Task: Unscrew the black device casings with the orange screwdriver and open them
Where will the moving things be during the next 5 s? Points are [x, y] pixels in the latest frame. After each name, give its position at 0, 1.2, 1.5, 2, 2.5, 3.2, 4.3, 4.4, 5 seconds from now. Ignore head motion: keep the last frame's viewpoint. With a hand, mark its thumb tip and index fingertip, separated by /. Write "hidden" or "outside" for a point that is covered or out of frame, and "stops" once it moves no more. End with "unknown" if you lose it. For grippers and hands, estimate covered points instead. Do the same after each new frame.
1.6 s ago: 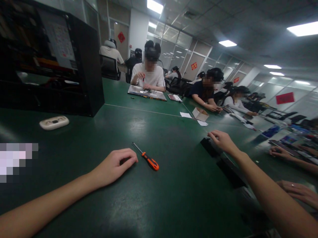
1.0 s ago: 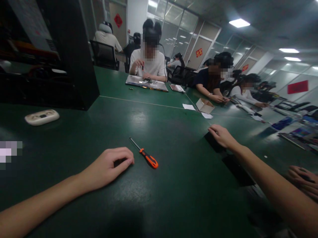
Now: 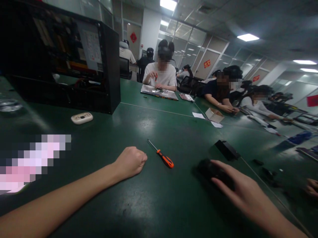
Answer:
orange and black screwdriver: [163, 156] [163, 156] [163, 156] [163, 156] [163, 156] [163, 156] [171, 133] [170, 134] [174, 140]
black device casing with green circuit board: [216, 176] [153, 165] [153, 165] [153, 165] [153, 165] [151, 164] stops
flat black casing cover: [217, 171] [153, 160] [153, 160] [153, 160] [153, 160] [150, 160] stops
left hand: [144, 157]/[139, 166] [135, 148]/[133, 154] [134, 146]/[134, 150] [134, 143]/[128, 150] [160, 197]/[161, 194] [161, 165]/[162, 158] [159, 165]/[161, 155] stops
right hand: [215, 181]/[210, 163] [77, 214]/[83, 211] [102, 187]/[102, 178] [75, 226]/[84, 208] unknown

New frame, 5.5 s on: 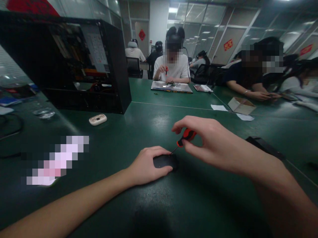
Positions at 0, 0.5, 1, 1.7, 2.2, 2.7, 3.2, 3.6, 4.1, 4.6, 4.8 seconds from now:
orange and black screwdriver: [184, 138] [184, 142] [178, 148] [176, 151] [177, 159] [207, 153] [202, 153] [205, 153] [191, 159] [182, 157] [182, 155]
right hand: [184, 142]/[176, 136] [181, 142]/[177, 142] [176, 148]/[173, 149] [178, 153]/[167, 153] [177, 161]/[177, 159] [202, 148]/[211, 156] [198, 146]/[203, 156] [201, 147]/[210, 157] [186, 154]/[189, 161] [182, 161]/[181, 155] [182, 159]/[180, 153]

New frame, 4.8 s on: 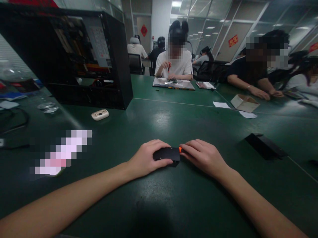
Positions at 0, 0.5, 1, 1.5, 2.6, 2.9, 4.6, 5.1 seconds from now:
black device casing with green circuit board: [166, 158] [166, 159] [166, 164] [162, 159] [308, 191] stops
flat black casing cover: [166, 154] [166, 155] [166, 154] [147, 131] [174, 151] [166, 154] [317, 189] outside
left hand: [172, 162]/[172, 149] [172, 165]/[172, 150] [172, 161]/[171, 148] [144, 121]/[155, 129] [169, 150]/[169, 149] [169, 158]/[173, 158] [171, 160]/[173, 162] [171, 161]/[173, 162]
right hand: [183, 153]/[181, 148] [183, 154]/[175, 146] [182, 154]/[174, 148] [171, 159]/[169, 142] [244, 177]/[244, 155] [168, 172]/[161, 155] [295, 180]/[300, 175] [294, 169]/[291, 167]

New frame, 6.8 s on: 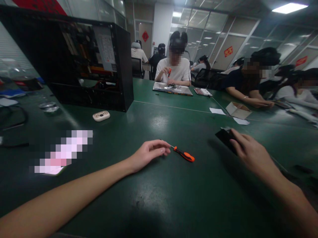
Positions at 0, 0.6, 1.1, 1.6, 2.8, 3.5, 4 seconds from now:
orange and black screwdriver: [180, 153] [180, 153] [183, 147] [191, 134] [186, 128] [192, 132] [188, 137]
black device casing with green circuit board: [230, 141] [165, 159] [167, 163] stops
flat black casing cover: [231, 136] [165, 155] [167, 158] stops
left hand: [167, 150]/[171, 147] [168, 156]/[173, 149] [171, 164]/[174, 153] [171, 164]/[174, 154] [171, 164]/[175, 154] [171, 164]/[175, 154] [172, 166]/[170, 154]
right hand: [230, 142]/[228, 131] [175, 157]/[169, 148] [185, 148]/[183, 146] [188, 126]/[189, 126] [179, 122]/[179, 123] [183, 129]/[179, 127] [178, 138]/[180, 138]

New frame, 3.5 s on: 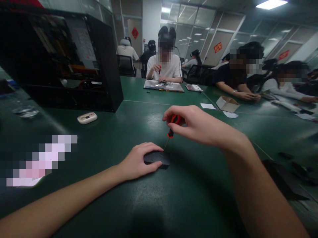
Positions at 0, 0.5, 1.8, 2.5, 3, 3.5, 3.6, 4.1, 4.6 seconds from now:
orange and black screwdriver: [172, 128] [164, 135] [172, 151] [194, 150] [196, 149] [199, 148] [205, 146] [195, 150] [190, 152]
right hand: [169, 126]/[165, 124] [163, 136]/[164, 136] [173, 152]/[174, 152] [192, 142]/[199, 151] [194, 140]/[200, 149] [195, 140]/[201, 150] [199, 138]/[205, 149] [194, 141]/[201, 150] [188, 143]/[194, 153]

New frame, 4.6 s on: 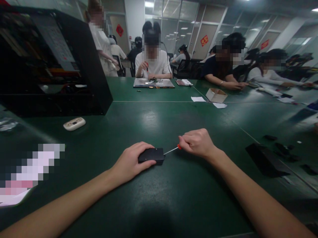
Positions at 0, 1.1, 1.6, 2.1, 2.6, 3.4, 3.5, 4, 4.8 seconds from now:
orange and black screwdriver: [182, 145] [167, 149] [167, 147] [164, 146] [168, 145] [157, 163] stops
black device casing with green circuit board: [151, 157] [152, 158] [153, 160] [154, 160] [154, 161] [152, 160] [164, 145] [232, 129] [239, 127]
flat black casing cover: [151, 154] [151, 153] [153, 155] [154, 155] [149, 148] [136, 135] [137, 135] [150, 143] [154, 154]
left hand: [155, 160]/[155, 149] [153, 161]/[155, 145] [155, 162]/[154, 149] [156, 162]/[156, 149] [152, 151]/[152, 141] [132, 129]/[145, 132] [134, 129]/[146, 133] [148, 141]/[154, 142] [154, 152]/[158, 146]
right hand: [180, 137]/[187, 146] [168, 139]/[172, 151] [167, 139]/[171, 149] [164, 138]/[168, 148] [168, 135]/[172, 146] [153, 170]/[147, 150] [165, 150]/[161, 133] [227, 119]/[233, 126] [159, 163]/[151, 152]

